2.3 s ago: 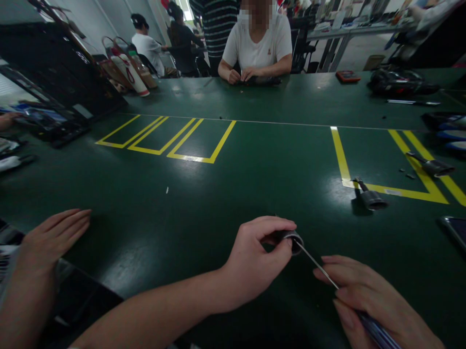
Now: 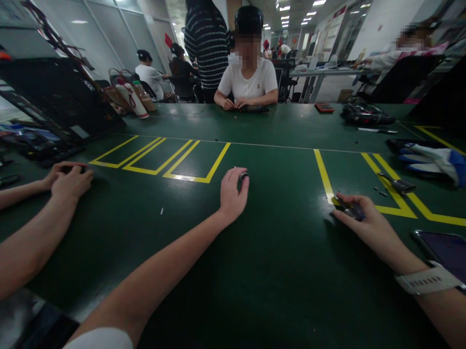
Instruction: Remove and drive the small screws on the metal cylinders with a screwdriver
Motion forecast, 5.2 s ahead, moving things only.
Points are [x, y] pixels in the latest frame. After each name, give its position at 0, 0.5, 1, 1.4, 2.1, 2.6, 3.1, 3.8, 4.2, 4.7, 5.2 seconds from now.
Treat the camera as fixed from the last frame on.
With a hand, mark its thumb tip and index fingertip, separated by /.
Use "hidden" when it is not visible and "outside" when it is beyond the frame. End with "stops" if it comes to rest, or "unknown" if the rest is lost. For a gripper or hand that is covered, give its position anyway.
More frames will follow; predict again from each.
purple-handled screwdriver: [352, 208] [307, 245] [298, 273] [355, 271] [335, 280] [335, 306] [320, 320] [310, 320] [335, 261] [331, 275] [347, 268]
metal cylinder with shaft: [347, 209] [300, 253] [281, 268] [285, 271] [266, 237] [270, 246] [268, 253] [267, 254] [261, 239] [263, 241] [269, 246]
left hand: [247, 180]/[249, 172] [299, 294]/[308, 266] [297, 311]/[300, 295] [284, 282]/[288, 264] [270, 257]/[272, 226] [275, 261]/[277, 237] [273, 260]/[275, 244] [274, 262]/[277, 246] [268, 249]/[267, 224] [272, 253]/[271, 230] [274, 255]/[277, 233]
right hand: [334, 209]/[341, 201] [301, 254]/[292, 242] [292, 294]/[280, 265] [337, 258]/[324, 267] [315, 270]/[316, 290] [321, 310]/[304, 297] [310, 317]/[292, 312] [301, 320]/[283, 315] [322, 256]/[320, 269] [310, 270]/[313, 286] [338, 264]/[329, 270]

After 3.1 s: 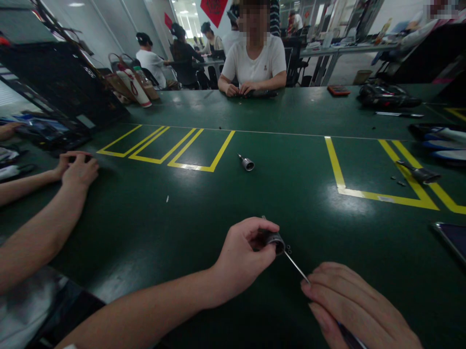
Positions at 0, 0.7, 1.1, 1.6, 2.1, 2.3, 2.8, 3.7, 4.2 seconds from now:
purple-handled screwdriver: [327, 308] [315, 307] [344, 251] [339, 265] [359, 259] [347, 286] [330, 302] [319, 311] [343, 252]
metal cylinder with shaft: [274, 241] [273, 242] [267, 227] [269, 229] [276, 234] [276, 238] [274, 245] [273, 247] [266, 227]
left hand: [278, 248]/[281, 233] [278, 250]/[282, 234] [273, 237]/[272, 213] [277, 241]/[276, 219] [279, 243]/[282, 222] [279, 246]/[285, 227] [277, 244]/[287, 235] [276, 244]/[289, 238] [271, 232]/[276, 215]
right hand: [316, 305]/[297, 300] [306, 307]/[288, 302] [329, 246]/[327, 258] [317, 259]/[319, 275] [349, 254]/[338, 260] [325, 287]/[312, 279] [313, 296]/[296, 282] [305, 304]/[291, 304] [326, 245]/[321, 254]

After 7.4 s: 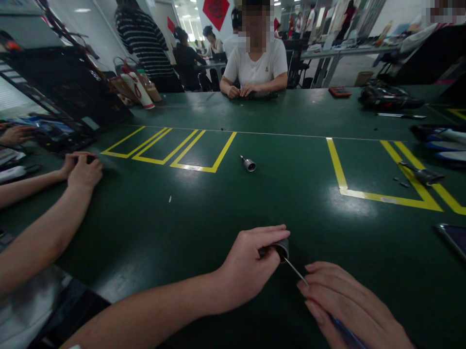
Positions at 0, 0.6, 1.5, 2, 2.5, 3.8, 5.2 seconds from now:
purple-handled screwdriver: [325, 308] [335, 257] [346, 215] [352, 228] [344, 254] [347, 250] [333, 208]
metal cylinder with shaft: [280, 248] [237, 197] [228, 177] [289, 210] [291, 220] [289, 219] [272, 195]
left hand: [275, 248]/[295, 234] [235, 201]/[245, 190] [224, 182]/[233, 178] [297, 221]/[294, 206] [305, 222]/[295, 223] [307, 223]/[294, 223] [283, 201]/[280, 197]
right hand: [313, 302]/[297, 295] [317, 257]/[310, 254] [339, 208]/[332, 210] [372, 216]/[357, 230] [326, 248]/[320, 247] [332, 244]/[322, 241] [323, 200]/[322, 204]

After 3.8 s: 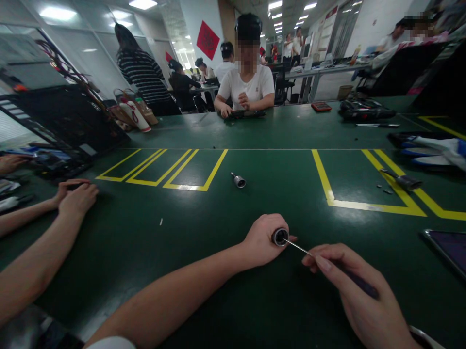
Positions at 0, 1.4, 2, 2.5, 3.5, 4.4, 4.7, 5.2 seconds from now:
purple-handled screwdriver: [335, 268] [319, 223] [299, 238] [297, 231] [299, 241] [307, 234] stops
metal cylinder with shaft: [280, 237] [263, 212] [265, 216] [262, 213] [267, 221] stops
left hand: [297, 240]/[285, 241] [273, 218]/[271, 214] [275, 216]/[269, 217] [273, 214]/[267, 216] [275, 220]/[271, 221] stops
right hand: [320, 263]/[311, 260] [309, 215]/[308, 220] [288, 240]/[280, 237] [288, 230]/[281, 231] [289, 240]/[282, 239] [293, 229]/[290, 236] [298, 222]/[294, 228] [297, 222]/[293, 229]

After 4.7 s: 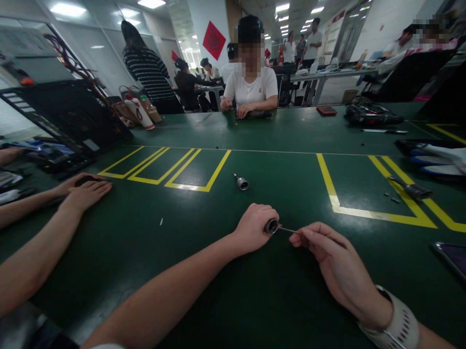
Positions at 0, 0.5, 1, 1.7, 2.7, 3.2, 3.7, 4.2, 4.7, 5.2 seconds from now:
purple-handled screwdriver: [312, 238] [312, 239] [311, 237] [316, 235] [312, 236] [315, 237] [321, 238] [332, 245] [310, 253] [314, 244]
left hand: [279, 227]/[275, 227] [278, 227]/[275, 228] [275, 226]/[274, 229] [273, 226]/[276, 229] [279, 227]/[276, 230] [277, 225]/[275, 227] [276, 221]/[272, 220] [274, 218]/[268, 217] [282, 234]/[278, 230] [276, 231]/[278, 230]
right hand: [304, 229]/[298, 235] [302, 229]/[298, 236] [301, 229]/[297, 235] [308, 226]/[307, 233] [303, 229]/[302, 234] [309, 228]/[309, 235] [308, 230]/[309, 236] [321, 237]/[319, 242] [295, 252]/[290, 248] [301, 236]/[297, 241]

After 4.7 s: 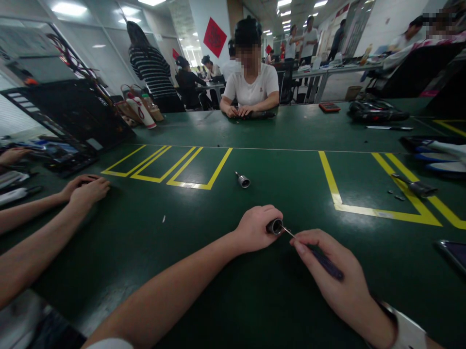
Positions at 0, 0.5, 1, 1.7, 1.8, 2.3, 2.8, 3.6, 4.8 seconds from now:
purple-handled screwdriver: [311, 249] [315, 240] [313, 234] [313, 233] [313, 234] [321, 232] [321, 239] [322, 226] [258, 295]
metal cylinder with shaft: [275, 227] [275, 227] [274, 227] [272, 227] [273, 227] [272, 223] [273, 221] [276, 228] [262, 209]
left hand: [283, 231]/[280, 227] [278, 228]/[280, 227] [279, 228]/[279, 228] [274, 227]/[277, 228] [273, 227]/[278, 228] [273, 223]/[277, 222] [275, 227]/[280, 221] [280, 233]/[284, 227] [274, 210]/[267, 209]
right hand: [297, 249]/[291, 245] [303, 233]/[298, 237] [310, 225]/[309, 232] [308, 226]/[306, 232] [309, 226]/[308, 233] [317, 223]/[318, 230] [304, 230]/[303, 236] [310, 220]/[310, 216] [261, 309]/[246, 298]

